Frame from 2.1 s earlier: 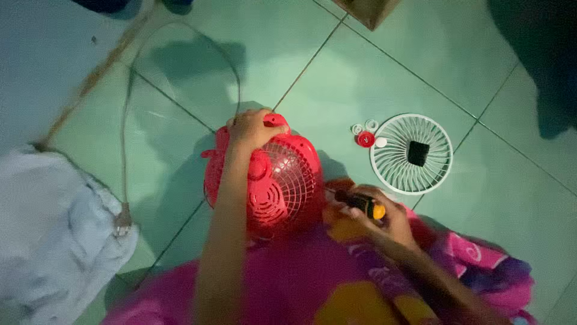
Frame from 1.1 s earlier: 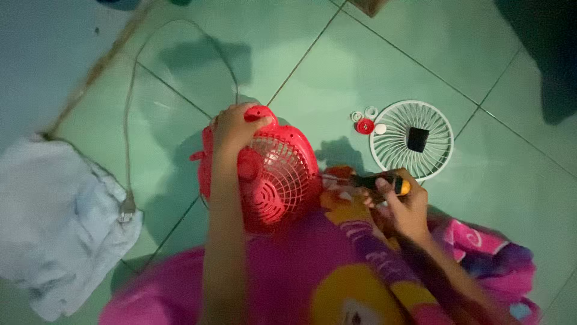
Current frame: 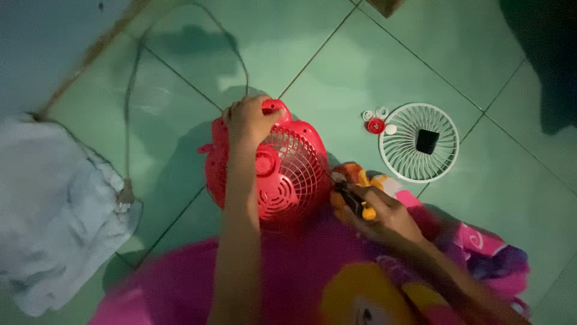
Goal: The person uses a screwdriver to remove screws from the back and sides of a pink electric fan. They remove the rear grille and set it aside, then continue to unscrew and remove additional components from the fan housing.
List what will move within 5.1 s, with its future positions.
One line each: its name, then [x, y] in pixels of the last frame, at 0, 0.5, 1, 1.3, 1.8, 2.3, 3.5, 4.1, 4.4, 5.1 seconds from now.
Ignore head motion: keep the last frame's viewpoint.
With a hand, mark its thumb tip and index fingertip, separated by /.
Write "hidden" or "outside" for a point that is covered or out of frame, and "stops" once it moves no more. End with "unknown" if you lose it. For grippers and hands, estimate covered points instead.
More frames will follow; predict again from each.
black and yellow screwdriver: [352, 199] [357, 193] [359, 193] [359, 190] [355, 198] [349, 201] [362, 191] [355, 179] [359, 173] [366, 173]
right hand: [339, 216]/[348, 187] [348, 196]/[369, 192] [366, 220]/[354, 194] [362, 208]/[378, 186] [354, 211]/[368, 187] [351, 217]/[359, 201] [364, 215]/[361, 192] [360, 192]/[355, 177] [358, 178]/[376, 167] [366, 182]/[369, 158]

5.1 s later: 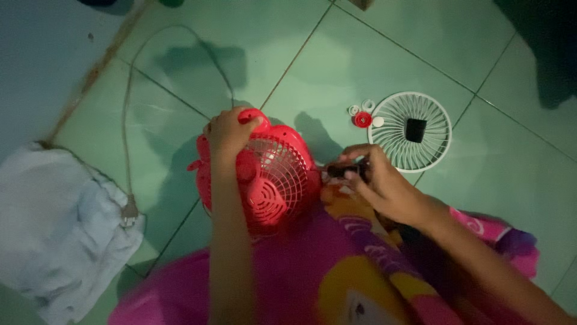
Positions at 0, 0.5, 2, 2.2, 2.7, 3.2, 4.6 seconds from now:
black and yellow screwdriver: [346, 170] [343, 169] [348, 168] [344, 167] [377, 159] [361, 190] [339, 193]
right hand: [348, 179]/[349, 155] [345, 181]/[349, 162] [351, 177]/[367, 167] [348, 181]/[353, 157] [390, 176]/[389, 150] [366, 205]/[375, 181] [340, 204]/[341, 186]

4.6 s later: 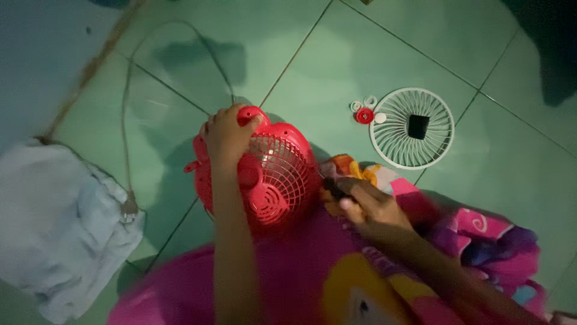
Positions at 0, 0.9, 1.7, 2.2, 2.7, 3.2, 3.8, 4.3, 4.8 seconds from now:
black and yellow screwdriver: [339, 191] [335, 205] [342, 170] [354, 171] [346, 176] [337, 175] [339, 185] [327, 173] [333, 182]
left hand: [259, 120]/[241, 106] [256, 122]/[239, 111] [255, 122]/[237, 110] [255, 122]/[238, 110] [252, 121]/[235, 108] [252, 121]/[237, 110] [249, 123]/[233, 114] [248, 127]/[230, 115] [247, 129]/[231, 118]
right hand: [340, 203]/[341, 184] [332, 220]/[333, 198] [339, 184]/[349, 164] [354, 178]/[360, 162] [345, 181]/[356, 170] [333, 185]/[339, 164] [339, 192]/[342, 175] [321, 178]/[327, 164] [341, 186]/[358, 186]

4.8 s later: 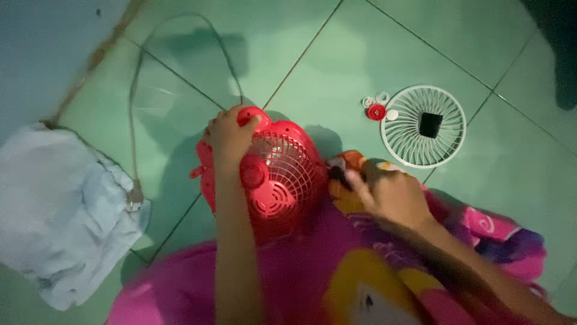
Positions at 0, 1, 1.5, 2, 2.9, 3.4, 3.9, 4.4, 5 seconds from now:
black and yellow screwdriver: [343, 177] [345, 183] [346, 174] [343, 178] [344, 169] [347, 163] [343, 164] [346, 162] [350, 166]
right hand: [351, 181]/[368, 182] [350, 195]/[349, 169] [362, 193]/[340, 176] [348, 192]/[351, 160] [342, 189]/[337, 156] [355, 176]/[351, 156] [347, 175]/[359, 158] [346, 157]/[374, 154] [355, 165]/[378, 158]

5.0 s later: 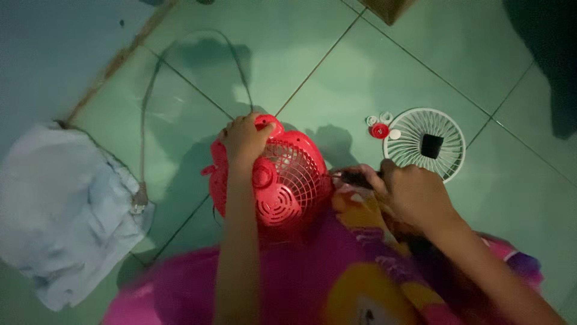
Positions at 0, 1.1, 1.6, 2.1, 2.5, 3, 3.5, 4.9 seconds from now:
black and yellow screwdriver: [360, 179] [363, 177] [360, 181] [356, 180] [360, 179] [362, 189] [387, 184] [347, 189]
right hand: [365, 178]/[387, 173] [363, 196]/[361, 171] [372, 197]/[355, 184] [359, 193]/[371, 177] [360, 198]/[359, 181] [372, 202]/[368, 180] [391, 201]/[402, 175] [341, 204]/[350, 180]

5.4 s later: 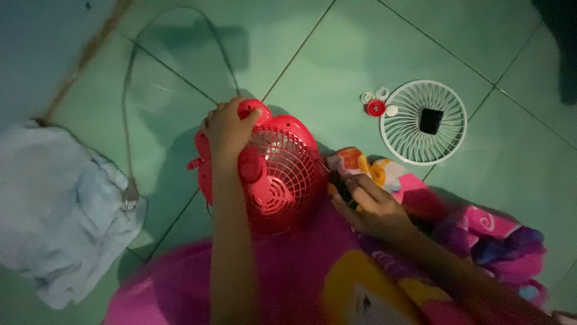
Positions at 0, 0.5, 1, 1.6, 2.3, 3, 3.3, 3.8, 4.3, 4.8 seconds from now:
black and yellow screwdriver: [342, 189] [342, 188] [340, 191] [344, 194] [355, 176] [345, 173] [341, 169] [346, 177] [342, 187] [350, 182]
right hand: [337, 204]/[334, 187] [346, 201]/[348, 181] [340, 189]/[333, 197] [351, 207]/[352, 176] [351, 185]/[363, 168] [340, 182]/[352, 168] [333, 178]/[341, 157] [344, 181]/[359, 176] [352, 210]/[337, 177] [353, 195]/[375, 182]

